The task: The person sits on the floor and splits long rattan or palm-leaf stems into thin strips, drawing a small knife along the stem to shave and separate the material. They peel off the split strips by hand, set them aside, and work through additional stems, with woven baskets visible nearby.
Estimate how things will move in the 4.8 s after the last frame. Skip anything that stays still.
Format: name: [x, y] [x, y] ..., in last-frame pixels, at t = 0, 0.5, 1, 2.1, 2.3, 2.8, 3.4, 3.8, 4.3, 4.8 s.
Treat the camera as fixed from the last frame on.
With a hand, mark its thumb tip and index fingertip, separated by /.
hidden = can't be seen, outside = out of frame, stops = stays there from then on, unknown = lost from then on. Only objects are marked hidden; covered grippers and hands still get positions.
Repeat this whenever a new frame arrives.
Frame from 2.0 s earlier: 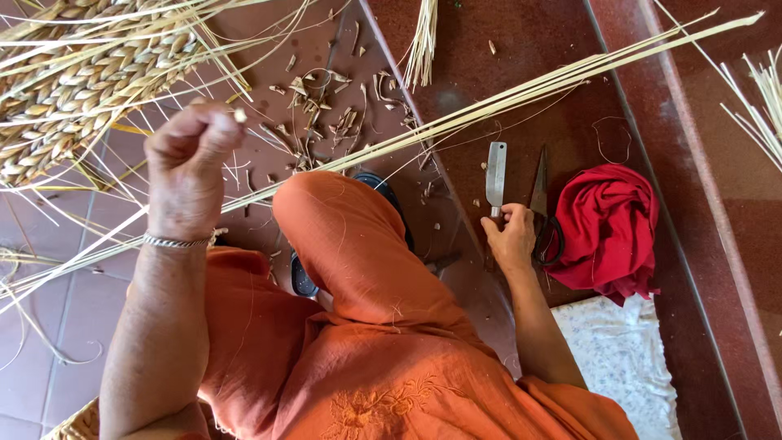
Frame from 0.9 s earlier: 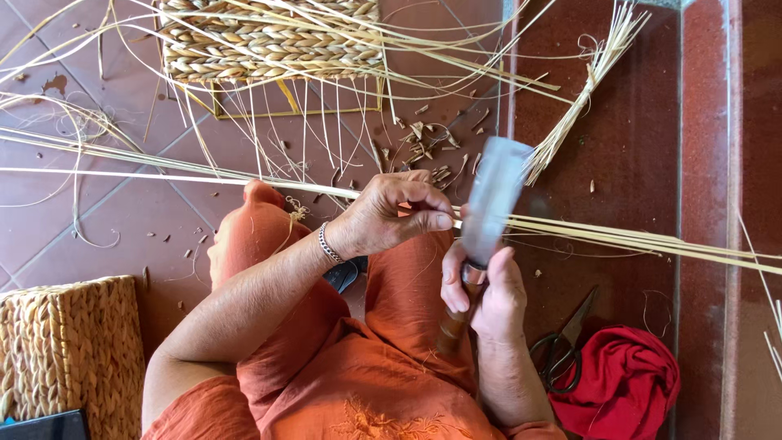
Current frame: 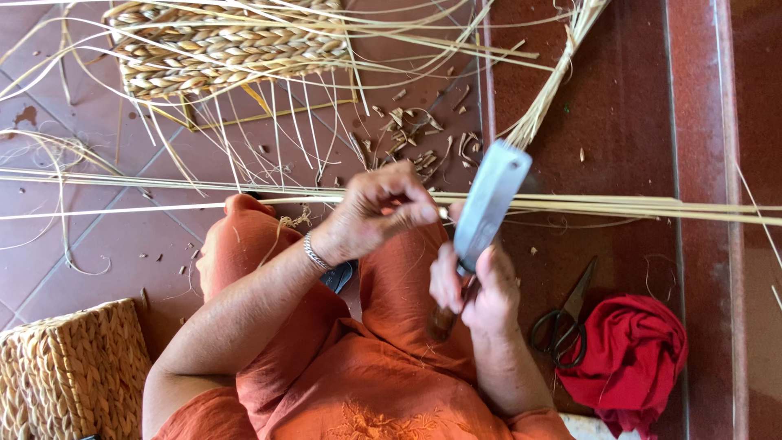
wooden-handled knife: [472, 244] [635, 249] [603, 274] [462, 239] [464, 244] [462, 245] [462, 249] [461, 250] [456, 252] [468, 256]
long pale rattan strip: [244, 203] [266, 220] [277, 217] [231, 194] [237, 194] [241, 197] [244, 204] [248, 201] [249, 199] [246, 192]
left hand: [431, 212]/[429, 210] [396, 215]/[392, 214] [411, 210]/[406, 209] [433, 205]/[433, 199] [434, 210]/[434, 204] [435, 213]/[434, 209] [436, 218]/[432, 216] [436, 222]/[429, 218] [433, 224]/[429, 221] [433, 225]/[435, 221]
right hand: [507, 254]/[459, 206] [624, 246]/[622, 233] [589, 263]/[583, 247] [490, 230]/[443, 196] [489, 237]/[443, 202] [491, 240]/[444, 203] [487, 248]/[442, 209] [487, 248]/[441, 213] [480, 242]/[436, 215] [497, 239]/[436, 218]

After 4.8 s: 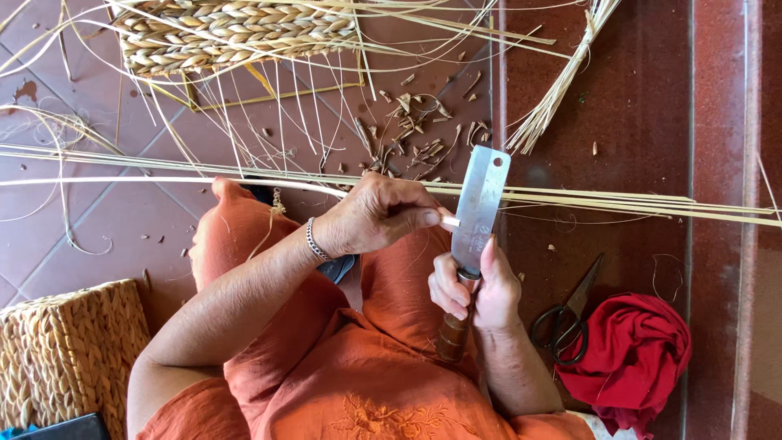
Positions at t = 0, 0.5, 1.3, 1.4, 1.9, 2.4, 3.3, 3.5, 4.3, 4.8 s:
wooden-handled knife: [469, 254] [467, 251] [481, 247] [481, 247] [473, 248] [471, 240] [553, 176] [590, 183] [607, 217] [456, 204]
long pale rattan strip: [244, 182] [247, 193] [248, 195] [248, 195] [255, 204] [262, 207] [332, 178] [333, 172] [318, 154] [411, 197]
thin split rattan strip: hidden hidden hidden hidden hidden hidden [500, 146] [520, 147] [535, 130] [573, 179]
left hand: [435, 221]/[438, 216] [438, 220]/[439, 217] [443, 228]/[443, 224] [445, 230]/[444, 225] [452, 236]/[445, 237] [468, 247]/[486, 210] [323, 110]/[328, 121] [246, 82]/[255, 94] outside/[109, 28] [482, 23]/[510, 23]
right hand: [501, 238]/[439, 214] [498, 235]/[441, 220] [512, 238]/[448, 219] [513, 236]/[446, 225] [503, 239]/[439, 233] [502, 226]/[461, 268] [589, 155]/[537, 149] [627, 161]/[578, 153] [644, 210]/[576, 167] [479, 173]/[438, 176]

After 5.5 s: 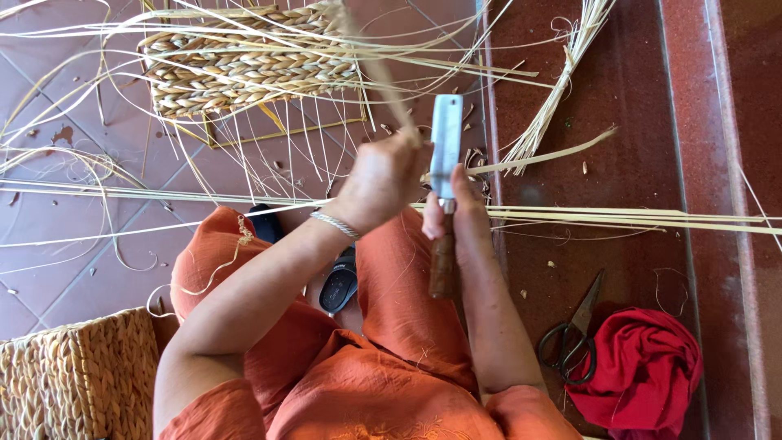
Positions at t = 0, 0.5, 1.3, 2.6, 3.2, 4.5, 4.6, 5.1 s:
wooden-handled knife: [445, 196] [502, 191] [612, 181] [421, 184] [484, 174] [376, 193] [376, 183] [367, 162]
long pale rattan strip: [305, 205] [330, 189] [306, 159] [299, 188] [334, 177] [301, 184] [312, 174] [338, 144]
thin split rattan strip: [544, 156] [527, 172] [533, 125] [563, 161] [578, 155] [516, 151] [500, 146] [469, 75]
left hand: [428, 153]/[420, 153] [225, 81]/[254, 102] outside [421, 118]/[406, 132] [280, 87]/[300, 101] [317, 13]/outside [349, 75]/[341, 27] [325, 152]/[329, 155]
right hand: [459, 167]/[431, 184] [528, 161]/[487, 175] [653, 162]/[597, 158] [435, 147]/[413, 175] [504, 144]/[464, 154] [381, 159]/[350, 167] [381, 147]/[348, 160] [380, 129]/[334, 140]

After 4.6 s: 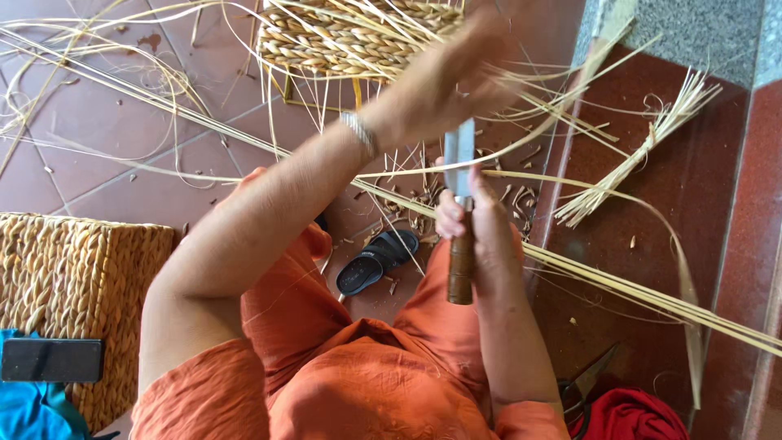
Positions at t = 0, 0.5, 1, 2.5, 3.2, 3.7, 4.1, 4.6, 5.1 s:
wooden-handled knife: [461, 198] [468, 178] [514, 171] [503, 185] [449, 192] [477, 183] [454, 189] [438, 193] [468, 170]
long pale rattan strip: [415, 171] [442, 151] [460, 148] [475, 158] [494, 165] [518, 154] [517, 159] [511, 162] [519, 145]
thin split rattan strip: [654, 214] [689, 149] [727, 89] outside stops
left hand: [508, 98]/[515, 53] [423, 154]/[421, 157] [424, 151]/[419, 160] [421, 158]/[408, 159] [428, 165]/[413, 168] [415, 160]/[401, 166] [421, 157]/[404, 164] [423, 163]/[411, 165] [395, 150]/[384, 156]
right hand: [480, 167]/[440, 168] [496, 152]/[442, 147] [538, 153]/[484, 147] [523, 168]/[477, 152] [472, 168]/[433, 173] [498, 160]/[448, 150] [475, 162]/[435, 160] [459, 162]/[419, 169] [490, 143]/[438, 135]

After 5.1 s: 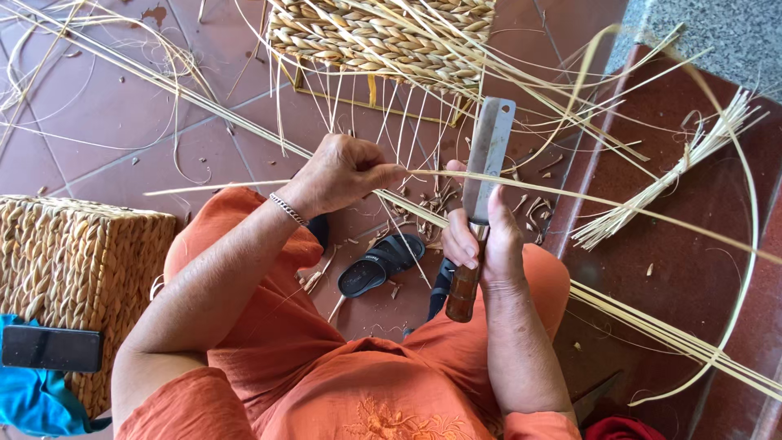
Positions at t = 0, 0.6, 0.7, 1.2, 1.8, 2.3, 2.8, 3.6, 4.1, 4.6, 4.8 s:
wooden-handled knife: [479, 210] [469, 202] [457, 205] [453, 199] [432, 194] [399, 206] [415, 193] [357, 195] [362, 211] [367, 230] [414, 227]
long pale rattan strip: [538, 187] [517, 173] [517, 177] [522, 173] [506, 177] [506, 186] [504, 178] [547, 171] [529, 211] [460, 157] [471, 158]
left hand: [401, 176]/[389, 179] [390, 171]/[379, 175] [392, 173]/[380, 178] [381, 170]/[363, 175] [371, 170]/[359, 176] [384, 173]/[370, 184] [367, 169]/[361, 175] [415, 166]/[422, 153] [231, 98]/[229, 76] [141, 62]/[133, 47] [308, 101]/[301, 100]
right hand: [506, 186]/[449, 168] [492, 179]/[441, 161] [482, 180]/[430, 163] [473, 175]/[424, 159] [450, 170]/[401, 158] [417, 176]/[374, 171] [430, 168]/[385, 168] [357, 190]/[357, 182] [349, 221]/[345, 199] [373, 247]/[355, 231] [420, 213]/[389, 200]

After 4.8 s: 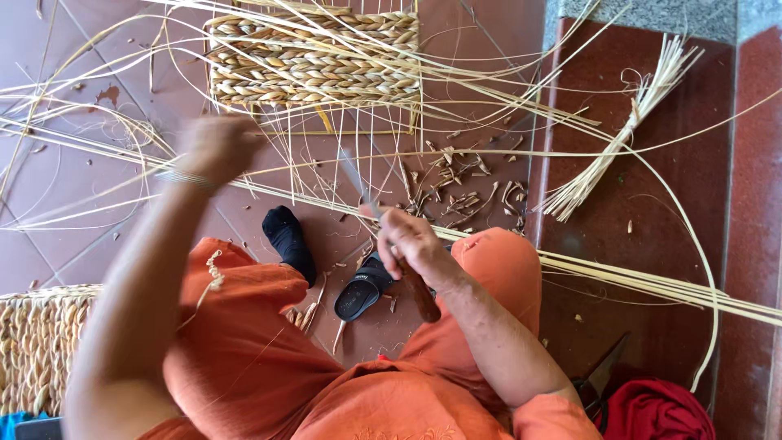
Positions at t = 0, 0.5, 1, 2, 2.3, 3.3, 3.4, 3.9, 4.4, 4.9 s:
wooden-handled knife: [387, 232] [466, 208] [466, 202] [371, 211] [421, 198] [393, 202] [394, 199] [365, 209] [374, 208] [390, 191]
long pale rattan strip: [415, 153] [159, 215] stops
thin split rattan strip: [538, 108] [538, 108] [560, 61] [445, 166] [357, 158] [354, 169] [351, 166] [365, 167] [376, 167] [359, 191]
left hand: [264, 135]/[258, 137] [457, 127]/[463, 105] [475, 69]/[478, 67] [340, 214]/[336, 184] [318, 178]/[315, 173] [346, 183]/[349, 181] [336, 177]/[340, 174] [337, 184]/[335, 177] [341, 189]/[348, 194] [338, 203]/[345, 214]
right hand: [389, 217]/[360, 212] [489, 186]/[457, 171] [486, 182]/[456, 170] [371, 210]/[353, 189] [422, 185]/[399, 139] [392, 193]/[367, 154] [394, 193]/[370, 160] [362, 216]/[353, 165] [373, 211]/[367, 175] [386, 196]/[390, 179]

